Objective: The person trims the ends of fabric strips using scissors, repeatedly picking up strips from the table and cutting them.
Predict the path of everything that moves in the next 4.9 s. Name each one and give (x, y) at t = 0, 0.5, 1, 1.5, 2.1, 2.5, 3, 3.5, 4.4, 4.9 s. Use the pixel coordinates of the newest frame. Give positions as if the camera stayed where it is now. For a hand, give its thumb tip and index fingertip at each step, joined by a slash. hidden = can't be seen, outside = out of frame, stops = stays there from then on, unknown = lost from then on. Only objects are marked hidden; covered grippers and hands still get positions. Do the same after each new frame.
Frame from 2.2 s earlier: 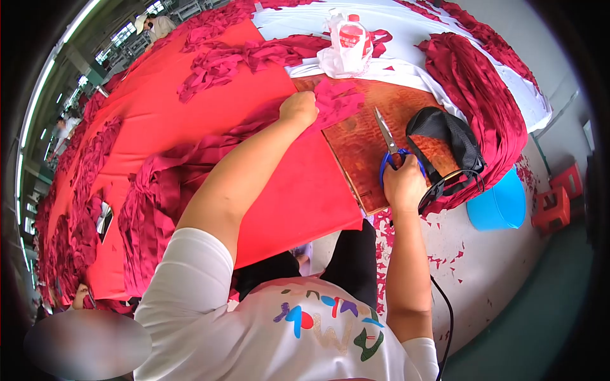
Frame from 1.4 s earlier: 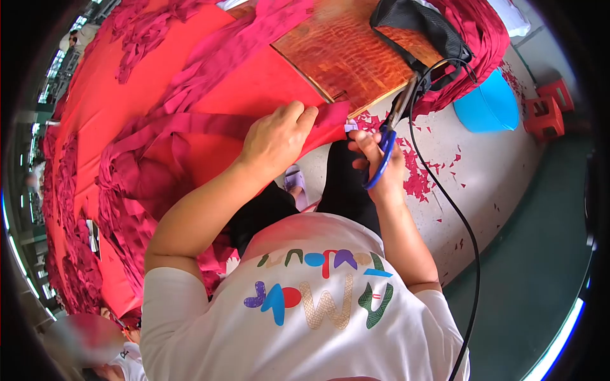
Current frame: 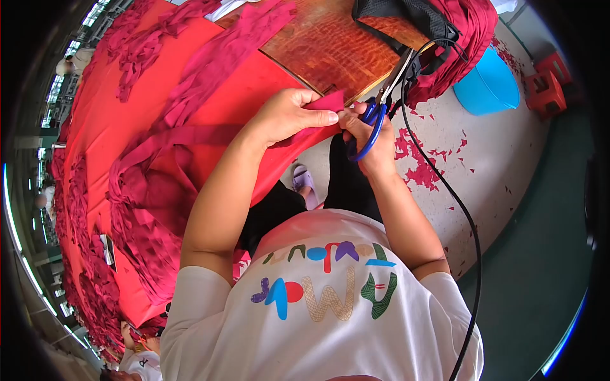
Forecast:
blue-handled scissors: (383, 95) (369, 75) (352, 61) (377, 133) (352, 140) (346, 135) stops
crimson fabric strip: (198, 134) (185, 142) (193, 140) (198, 140) (204, 141) stops
left hand: (335, 117)/(334, 111) (331, 105)/(328, 112) (330, 103)/(331, 110) (330, 104)/(329, 111) (330, 100)/(331, 106) stops
right hand: (343, 113)/(355, 112) (344, 94)/(367, 96) (336, 89)/(364, 83) (366, 147)/(364, 162) (347, 162)/(343, 168) (340, 160)/(340, 166) (341, 160)/(341, 166) (340, 159)/(342, 167) stops

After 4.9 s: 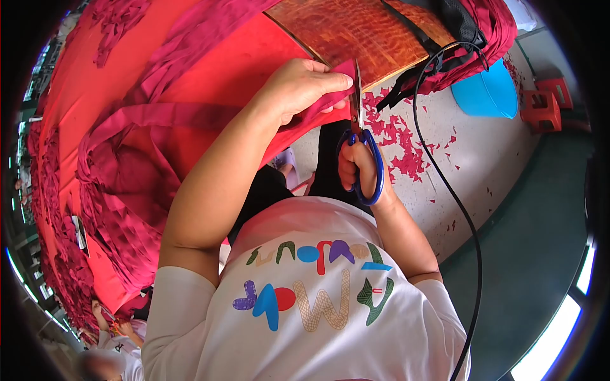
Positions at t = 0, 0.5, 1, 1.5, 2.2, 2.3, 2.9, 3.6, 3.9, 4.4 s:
right hand: (344, 147)/(347, 164) (343, 145)/(349, 165) (343, 146)/(348, 163) (342, 143)/(341, 159) (343, 137)/(349, 159) (342, 137)/(349, 159) (345, 149)/(342, 162) (339, 148)/(336, 154) (337, 145)/(333, 153) (337, 140)/(342, 151)

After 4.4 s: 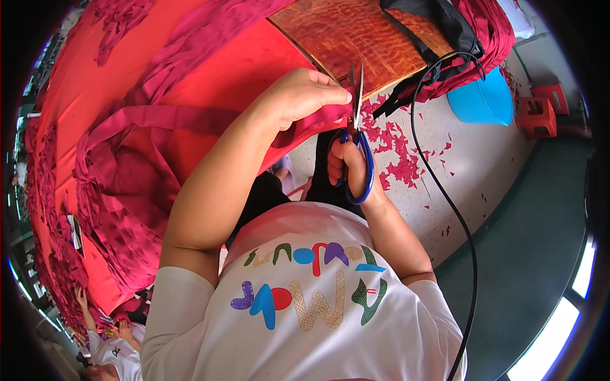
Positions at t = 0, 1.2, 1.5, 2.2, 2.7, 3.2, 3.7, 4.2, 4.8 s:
blue-handled scissors: (354, 125) (391, 35) (331, 83) (354, 4) (364, 8) (371, 3) (376, 3) (418, 78) (427, 106)
crimson fabric strip: (186, 117) (178, 117) (148, 123) (80, 224) (80, 224) hidden hidden hidden hidden
crimson fabric strip: hidden hidden hidden hidden hidden (153, 58) (157, 44) (174, 107) (158, 134)
left hand: (346, 96)/(343, 98) (346, 106)/(345, 104) (279, 205)/(282, 199) unknown
right hand: (336, 148)/(341, 158) (379, 55)/(392, 62) (350, 95)/(354, 84) (357, 20)/(372, 27) (357, 18)/(376, 24) (365, 20)/(380, 26) (371, 17)/(383, 27) (366, 91)/(372, 93) (376, 123)/(390, 123)

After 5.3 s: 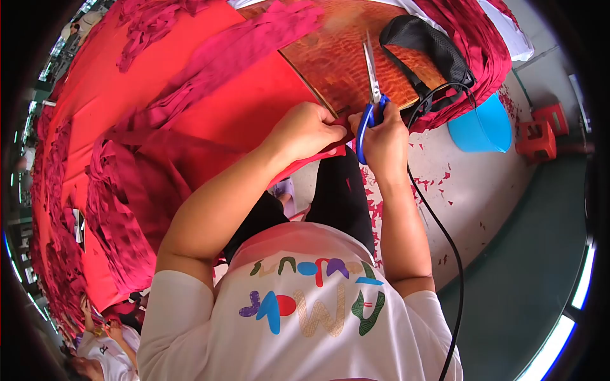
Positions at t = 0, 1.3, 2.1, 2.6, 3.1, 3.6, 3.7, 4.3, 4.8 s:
blue-handled scissors: (376, 95) (363, 84) (407, 120) (373, 171) (354, 167) stops
crimson fabric strip: (186, 143) (188, 142) (189, 145) (194, 143) (199, 142) stops
left hand: (343, 134)/(336, 140) (342, 131)/(341, 132) (343, 126)/(335, 127) stops
right hand: (354, 116)/(372, 117) (352, 105)/(373, 108) (384, 134)/(383, 148) (364, 198)/(356, 193) (349, 194)/(339, 192) (345, 189)/(343, 193) (343, 190)/(341, 193) (343, 188)/(339, 189) (338, 186)/(343, 199)

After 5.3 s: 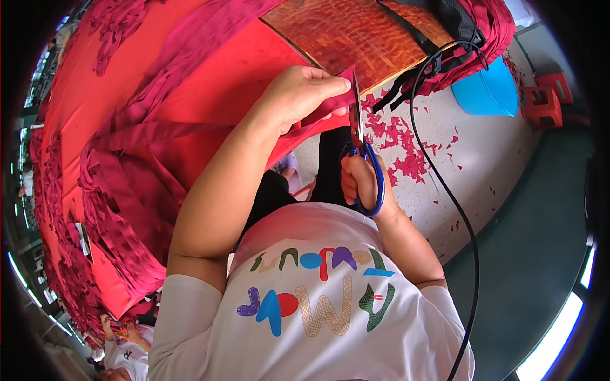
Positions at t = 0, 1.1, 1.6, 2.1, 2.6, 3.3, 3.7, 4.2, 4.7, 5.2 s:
blue-handled scissors: (357, 135) (355, 134) (354, 133) (354, 132) (354, 130) (353, 131) (354, 132) (423, 87) (345, 26) (353, 24)
crimson fabric strip: (185, 131) (185, 132) (183, 131) (181, 131) (181, 131) (181, 133) (182, 133) (176, 133) (162, 171) hidden
left hand: (344, 84)/(341, 91) (344, 88)/(341, 92) (345, 90)/(340, 94) (345, 90)/(341, 95) (344, 91)/(341, 94) (344, 93)/(342, 96) (345, 93)/(342, 96) (343, 93)/(344, 95) (227, 276)/(225, 256) outside
right hand: (346, 162)/(351, 174) (339, 158)/(341, 173) (339, 151)/(347, 175) (336, 154)/(340, 172) (337, 152)/(341, 169) (336, 150)/(338, 168) (334, 150)/(339, 170) (394, 109)/(400, 114) (341, 45)/(367, 47) (349, 44)/(370, 45)

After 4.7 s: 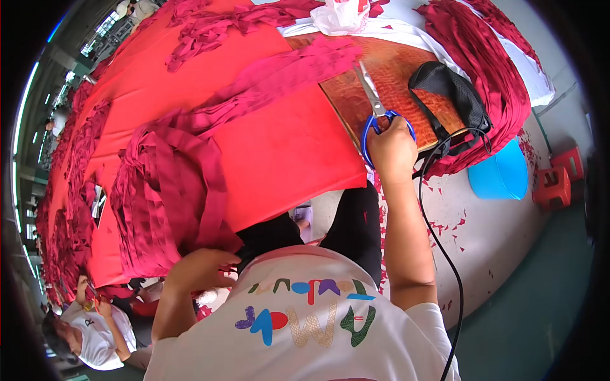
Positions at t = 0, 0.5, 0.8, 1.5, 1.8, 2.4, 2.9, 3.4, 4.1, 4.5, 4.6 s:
blue-handled scissors: (378, 109) (385, 108) (385, 108) (411, 141) (427, 146) (393, 126) (381, 135) (396, 118) (397, 111) stops
crimson fabric strip: hidden hidden (261, 96) (244, 133) (247, 134) (221, 157) (132, 296) stops
left hand: (233, 279)/(237, 263) (304, 50)/(305, 40) (311, 37)/(311, 38) (354, 169)/(356, 156) (365, 162)/(363, 168) (370, 164)/(364, 169) (230, 227)/(221, 209) outside outside outside outside
right hand: (373, 124)/(391, 128) (378, 124)/(394, 126) (377, 124)/(393, 125) (370, 155)/(386, 156) (394, 155)/(404, 157) (376, 145)/(397, 146) (360, 142)/(381, 133) (380, 132)/(401, 123) stops

